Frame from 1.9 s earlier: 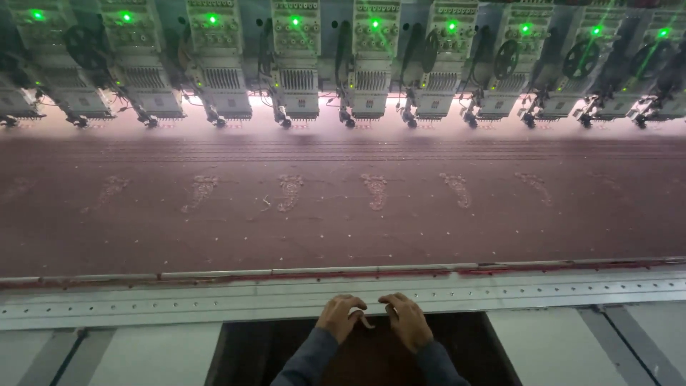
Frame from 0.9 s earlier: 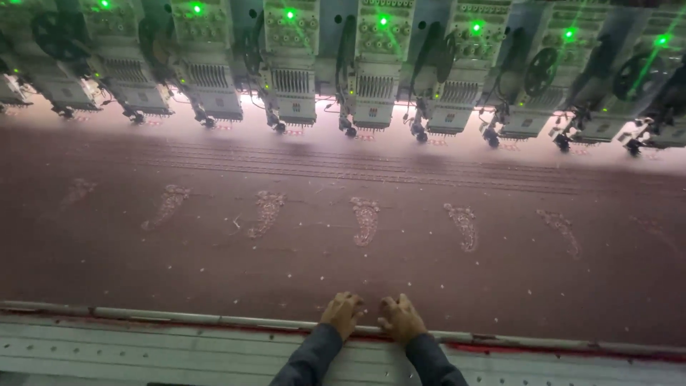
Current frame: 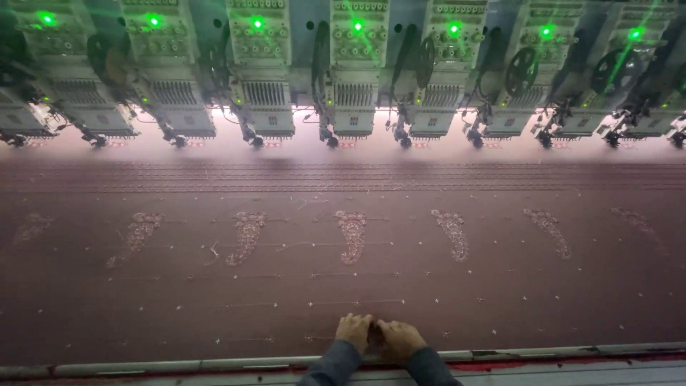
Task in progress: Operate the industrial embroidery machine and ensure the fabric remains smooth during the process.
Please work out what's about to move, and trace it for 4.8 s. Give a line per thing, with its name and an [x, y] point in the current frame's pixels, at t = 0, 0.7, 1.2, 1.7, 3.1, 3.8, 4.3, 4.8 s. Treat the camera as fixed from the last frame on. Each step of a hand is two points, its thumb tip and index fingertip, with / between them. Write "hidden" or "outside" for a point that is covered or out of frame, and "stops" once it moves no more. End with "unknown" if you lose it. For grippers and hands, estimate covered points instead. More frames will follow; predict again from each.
left hand: [364, 331]/[368, 323] [367, 335]/[372, 331] [376, 340]/[370, 337] [374, 333]/[373, 334] [323, 323]/[326, 317] [324, 325]/[333, 320] [319, 327]/[328, 321] [348, 324]/[353, 321]
right hand: [372, 344]/[376, 325] [376, 344]/[372, 330] [369, 341]/[377, 340] [383, 345]/[377, 333] [342, 330]/[342, 324] [346, 328]/[342, 324] [340, 334]/[335, 331] [360, 327]/[358, 324]

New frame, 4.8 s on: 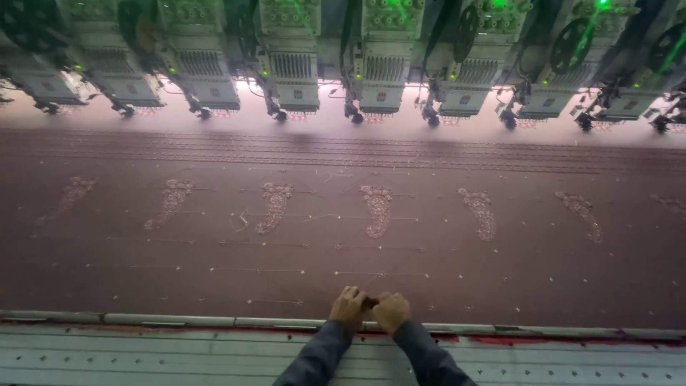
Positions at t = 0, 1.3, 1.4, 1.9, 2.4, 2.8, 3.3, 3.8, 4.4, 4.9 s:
left hand: [364, 302]/[369, 300] [393, 288]/[394, 290] [389, 287]/[393, 288] [394, 296]/[390, 289] [401, 298]/[398, 293] [408, 302]/[406, 298] [357, 300]/[344, 289] [360, 293]/[354, 278] [361, 295]/[364, 286] [335, 276]/[335, 278]
right hand: [376, 305]/[374, 302] [401, 298]/[401, 294] [401, 300]/[395, 293] [392, 292]/[392, 293] [398, 297]/[397, 297] [414, 305]/[408, 298] [365, 296]/[360, 281] [365, 281]/[357, 274] [369, 294]/[362, 290] [375, 292]/[365, 294]

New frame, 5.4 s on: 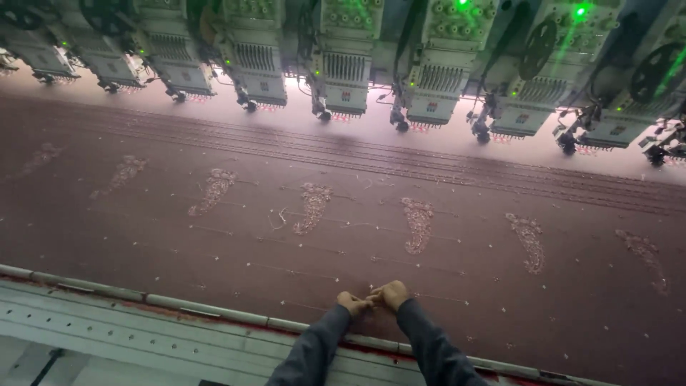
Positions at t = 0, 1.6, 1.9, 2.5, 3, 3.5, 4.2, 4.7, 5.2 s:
small bunch of loose pink thread: [371, 297] [397, 291] [419, 293] [417, 301] [414, 309] [412, 318] hidden hidden hidden
left hand: [373, 302]/[366, 304] [396, 270]/[403, 271] [390, 297]/[381, 280] [390, 294]/[389, 281] [390, 296]/[389, 291] [387, 317]/[396, 318] [379, 291]/[385, 276] [383, 289]/[391, 282] [388, 303]/[394, 300]
right hand: [373, 294]/[371, 294] [401, 294]/[399, 299] [422, 305]/[421, 303] [420, 308]/[431, 296] [427, 303]/[424, 302] [424, 323]/[418, 326] [416, 300]/[418, 280] [428, 293]/[417, 280] [429, 310]/[422, 312]

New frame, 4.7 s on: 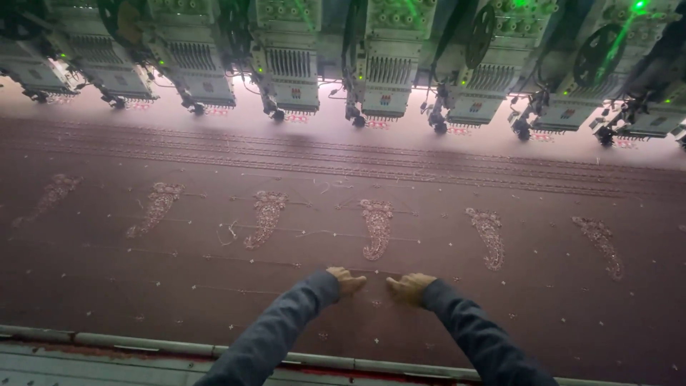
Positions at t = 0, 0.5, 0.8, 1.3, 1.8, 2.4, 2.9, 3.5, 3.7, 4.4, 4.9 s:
left hand: [353, 295]/[361, 286] [358, 310]/[364, 306] [352, 316]/[355, 322] [380, 292]/[387, 289] [380, 273]/[386, 275] [401, 267]/[403, 269] [412, 269]/[406, 271] [392, 290]/[386, 290] [373, 291]/[367, 279] [366, 284]/[367, 274] [378, 287]/[370, 278]
right hand: [399, 294]/[388, 282] [401, 312]/[394, 314] [409, 324]/[402, 330] [417, 288]/[418, 292] [418, 275]/[420, 282] [419, 300]/[419, 300] [405, 295]/[402, 300] [397, 305]/[401, 302] [391, 301]/[403, 288] [388, 289]/[390, 279] [390, 289]/[394, 284]

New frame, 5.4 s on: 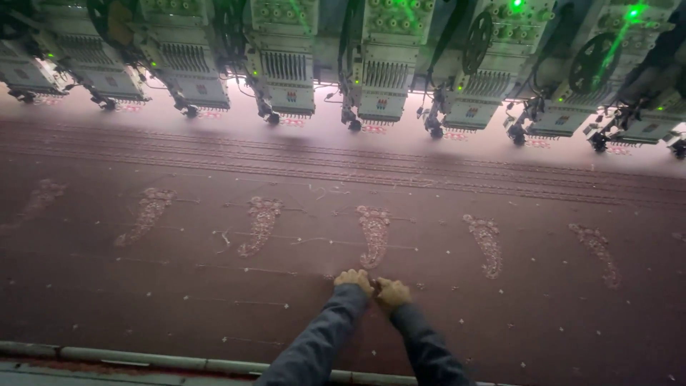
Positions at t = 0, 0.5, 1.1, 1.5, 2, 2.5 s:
left hand: [371, 281]/[362, 279] [372, 282]/[361, 284] [377, 299]/[369, 297] [373, 301]/[369, 295] [368, 302]/[374, 303] [408, 272]/[411, 264]
right hand: [381, 293]/[378, 288] [377, 292]/[373, 280] [376, 301]/[381, 300] [371, 302]/[376, 301] [391, 309]/[387, 309] [416, 272]/[434, 275]

